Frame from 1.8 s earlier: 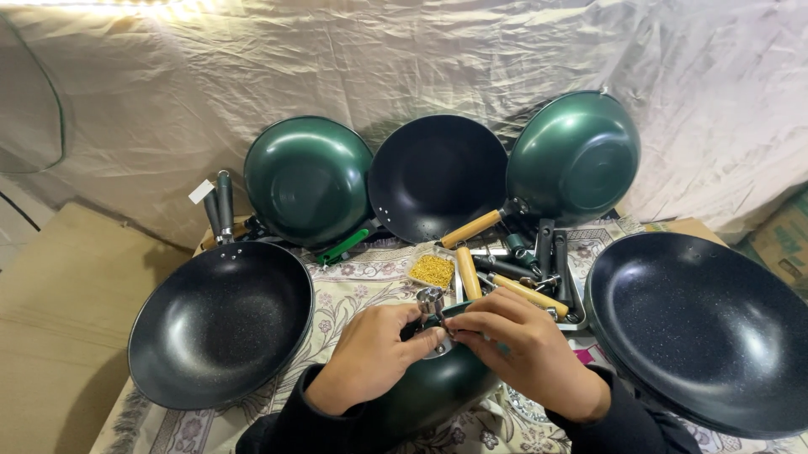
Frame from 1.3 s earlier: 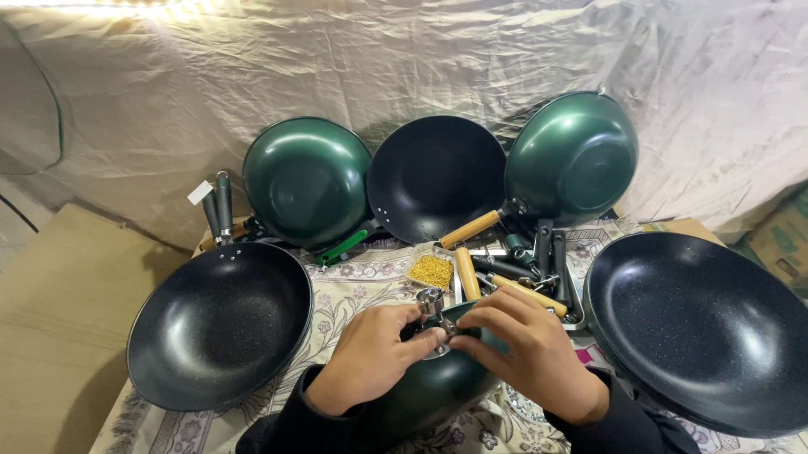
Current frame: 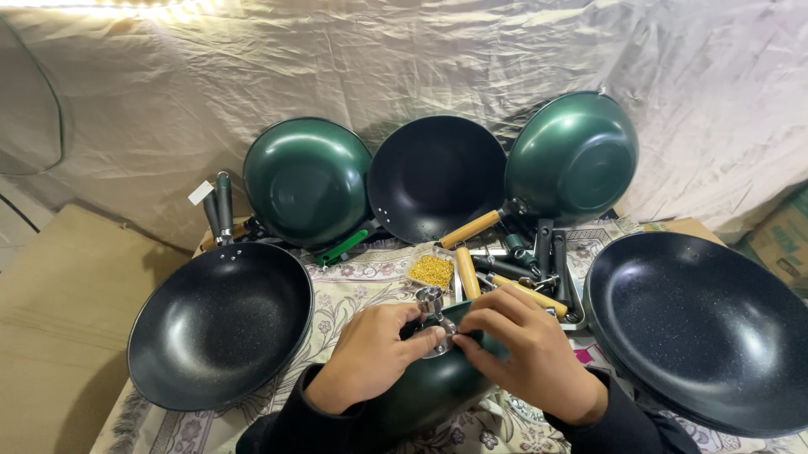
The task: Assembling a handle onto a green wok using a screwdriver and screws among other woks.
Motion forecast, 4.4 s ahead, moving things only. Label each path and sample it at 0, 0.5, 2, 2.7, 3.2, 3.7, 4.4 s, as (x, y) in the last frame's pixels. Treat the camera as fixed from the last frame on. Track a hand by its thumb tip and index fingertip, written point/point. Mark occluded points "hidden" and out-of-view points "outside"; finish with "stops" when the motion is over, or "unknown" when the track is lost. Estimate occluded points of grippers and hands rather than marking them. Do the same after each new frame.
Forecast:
green wok with black interior: (424, 387) (423, 386) (432, 374) stops
chrome handle bracket: (432, 322) (431, 320) (440, 300) (444, 304) stops
left hand: (441, 330)/(424, 343) (440, 328)/(430, 341) (444, 331)/(428, 283) (449, 335)/(437, 285) (445, 333)/(437, 280) (451, 334)/(443, 283) (452, 335)/(445, 281)
right hand: (453, 341)/(459, 329) (452, 335)/(451, 317) (469, 306)/(455, 292) (467, 310)/(458, 297) (466, 307)/(459, 296) (467, 309)/(471, 305) (472, 310)/(467, 300)

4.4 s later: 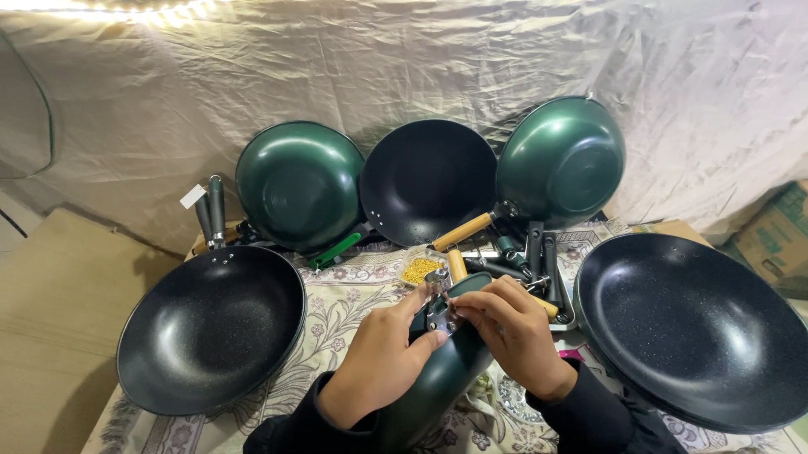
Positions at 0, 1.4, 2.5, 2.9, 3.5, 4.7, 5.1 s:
green wok with black interior: (427, 373) (420, 351) (419, 352) (418, 352) (415, 349) (438, 346) (437, 336)
chrome handle bracket: (438, 304) (415, 277) (416, 280) (415, 279) (413, 277) (439, 300) (433, 296)
left hand: (443, 335)/(435, 281) (415, 303)/(401, 273) (417, 305)/(407, 275) (415, 306)/(406, 278) (413, 303)/(395, 282) (432, 328)/(408, 323) (426, 328)/(395, 314)
right hand: (462, 309)/(457, 300) (519, 372)/(522, 370) (524, 363)/(511, 364) (518, 364)/(519, 368) (520, 362)/(516, 368) (475, 256)/(468, 253) (413, 296)/(409, 301)

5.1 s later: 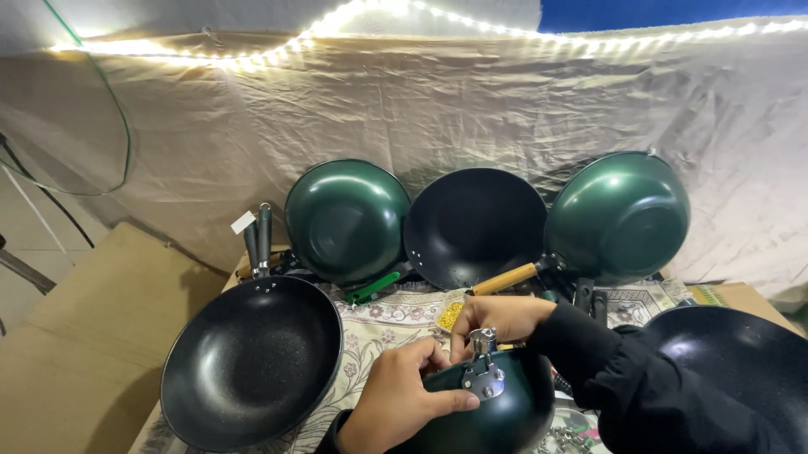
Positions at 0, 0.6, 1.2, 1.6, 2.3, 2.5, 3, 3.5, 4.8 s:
green wok with black interior: (486, 414) (491, 413) (499, 425) (477, 408) (453, 395) (443, 398) (438, 404) (422, 399) (415, 379)
chrome handle bracket: (484, 367) (487, 370) (501, 393) (490, 374) (480, 358) (484, 367) (485, 376) (478, 384) hidden
left hand: (475, 403)/(442, 381) (477, 404)/(442, 381) (488, 425)/(451, 397) (476, 407)/(446, 385) (459, 375)/(439, 367) (463, 383)/(445, 375) (463, 393)/(443, 386) (456, 401)/(437, 395) (488, 408)/(469, 416)
right hand: (460, 361)/(455, 364) (465, 373)/(464, 378) (479, 398)/(477, 401) (454, 362)/(442, 362) (454, 359)/(447, 364) (460, 368)/(454, 370) (461, 377)/(454, 381) (456, 384)/(450, 388) (492, 393)/(487, 398)

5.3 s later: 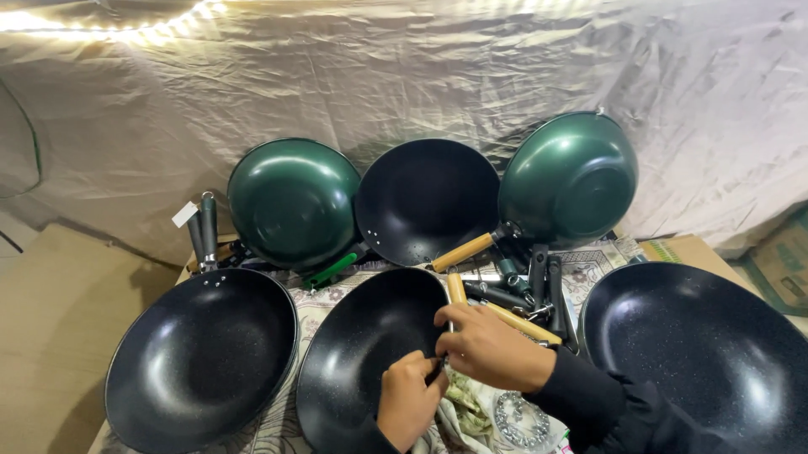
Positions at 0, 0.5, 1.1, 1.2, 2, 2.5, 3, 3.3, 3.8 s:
left hand: (444, 373)/(440, 374) (429, 363)/(413, 385) (433, 370)/(415, 392) (432, 370)/(415, 391) (420, 364)/(403, 387) (425, 367)/(409, 389) (432, 374)/(423, 390) stops
right hand: (450, 346)/(442, 350) (513, 382)/(508, 388) (520, 403)/(511, 407) (520, 401)/(513, 404) (524, 397)/(526, 403) (498, 387)/(500, 391) (444, 365)/(447, 367) stops

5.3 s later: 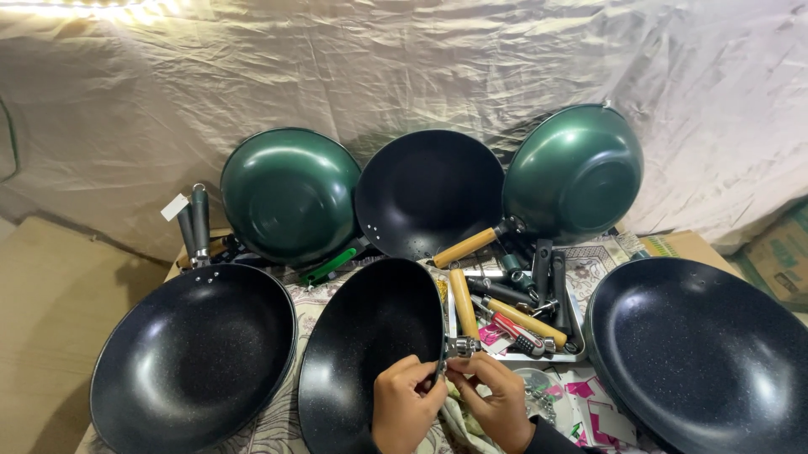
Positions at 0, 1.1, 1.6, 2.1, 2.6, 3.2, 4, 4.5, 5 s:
left hand: (436, 379)/(429, 395) (437, 380)/(427, 398) (437, 380)/(426, 398) (437, 380)/(425, 399) (438, 380)/(428, 398) (437, 382)/(424, 399) (437, 381)/(424, 399) (438, 380)/(427, 399) (444, 380)/(446, 385)

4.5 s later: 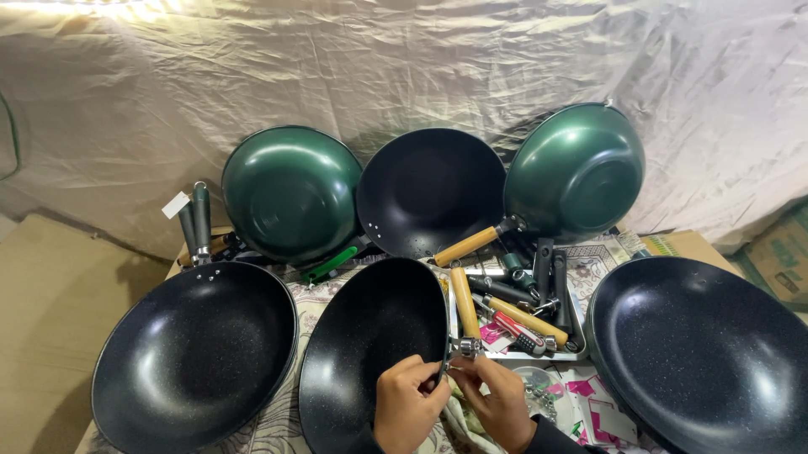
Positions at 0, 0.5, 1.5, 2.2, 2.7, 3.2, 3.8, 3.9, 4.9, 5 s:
green wok with black interior: (374, 356) (374, 355) (385, 361) (386, 363) (386, 363) (386, 364) (387, 369) (389, 372) (379, 382) (379, 382)
chrome handle bracket: (465, 348) (465, 348) (488, 367) (489, 370) (489, 370) hidden hidden hidden hidden hidden
left hand: (440, 379)/(428, 397) (445, 378)/(448, 384) (469, 396)/(468, 393) (480, 405)/(468, 388) (481, 403)/(470, 387) (480, 406)/(473, 386) (488, 431)/(481, 389) (490, 436)/(483, 390) (460, 426)/(457, 396) (426, 375)/(424, 358)
right hand: (453, 374)/(453, 367) (453, 368)/(456, 371) (484, 380)/(483, 377) (483, 385)/(491, 379) (481, 381)/(490, 379) (472, 368)/(483, 376) (481, 370)/(497, 368) (483, 368)/(498, 367) (424, 301)/(425, 303) (413, 299)/(415, 300)

